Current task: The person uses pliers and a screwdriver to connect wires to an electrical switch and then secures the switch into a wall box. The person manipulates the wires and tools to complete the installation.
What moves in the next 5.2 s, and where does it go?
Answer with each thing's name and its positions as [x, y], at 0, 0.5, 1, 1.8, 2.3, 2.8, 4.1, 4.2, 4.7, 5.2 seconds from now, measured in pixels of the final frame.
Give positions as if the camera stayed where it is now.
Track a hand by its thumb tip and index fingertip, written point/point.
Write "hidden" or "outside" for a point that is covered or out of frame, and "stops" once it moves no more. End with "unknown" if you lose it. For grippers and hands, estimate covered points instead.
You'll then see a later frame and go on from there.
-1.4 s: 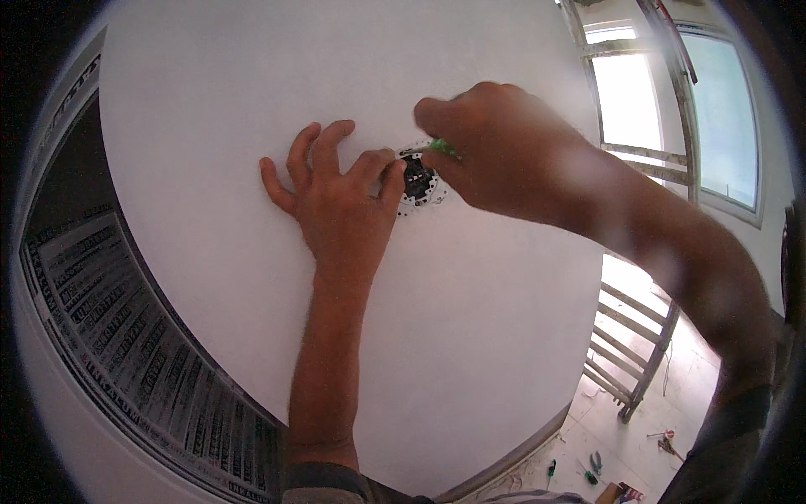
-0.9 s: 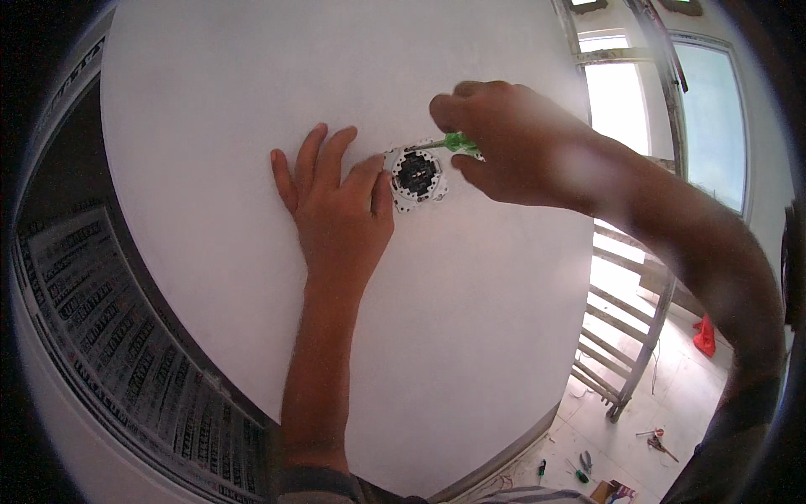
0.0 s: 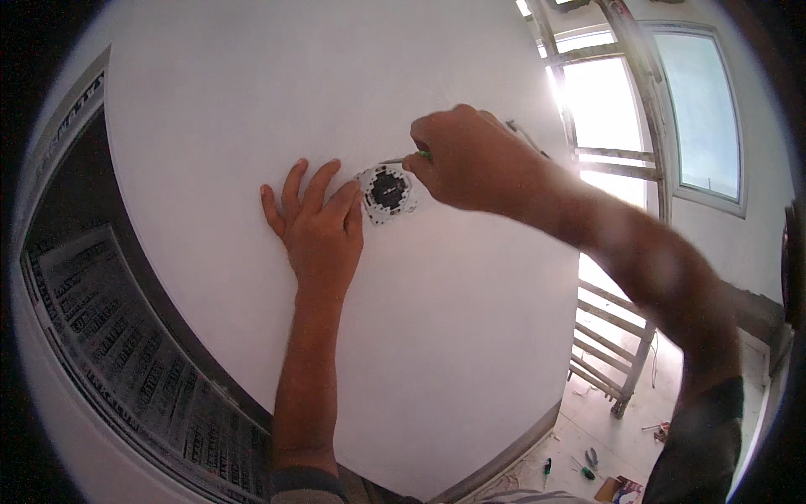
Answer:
green-handled screwdriver: [422, 155] [577, 398] [559, 422] [500, 497] outside outside hidden hidden hidden hidden
black and green pliers: hidden hidden hidden outside outside outside outside [520, 502] [589, 474] [567, 456]
left hand: [354, 200]/[354, 186] [472, 446]/[466, 445] outside/[495, 503] [504, 502]/[500, 496] outside outside outside outside [476, 480]/[466, 475] [457, 289]/[450, 260]
right hand: [417, 161]/[438, 158] [576, 399]/[574, 401] [562, 423]/[561, 426] [495, 495]/[497, 494] outside outside outside [524, 500]/[528, 501] [587, 484]/[590, 482] [571, 471]/[573, 469]

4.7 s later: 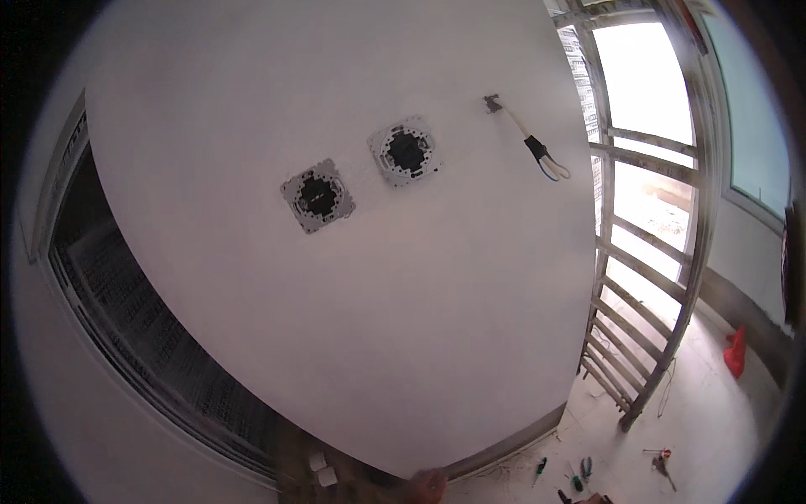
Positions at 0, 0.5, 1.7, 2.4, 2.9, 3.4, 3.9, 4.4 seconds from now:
black and green pliers: [565, 498] [551, 474] [524, 439] [524, 448] [509, 444] [466, 331] [402, 155] [405, 155]
black switch with square metal frame: [404, 151] [404, 151] [395, 162] [389, 171] [352, 135] [363, 160] [370, 158] [390, 163]
left hand: [444, 481]/[438, 473] [415, 333]/[403, 307] [414, 183]/[403, 119] [405, 192]/[399, 135] [361, 161]/[376, 89] [375, 182]/[382, 117] [385, 176]/[386, 108] [408, 184]/[397, 125]
right hand: outside [546, 492]/[551, 489] [535, 443]/[537, 447] [533, 448]/[535, 454] [517, 446]/[512, 449] [492, 348]/[477, 337] [424, 174]/[397, 152] [432, 178]/[407, 153]

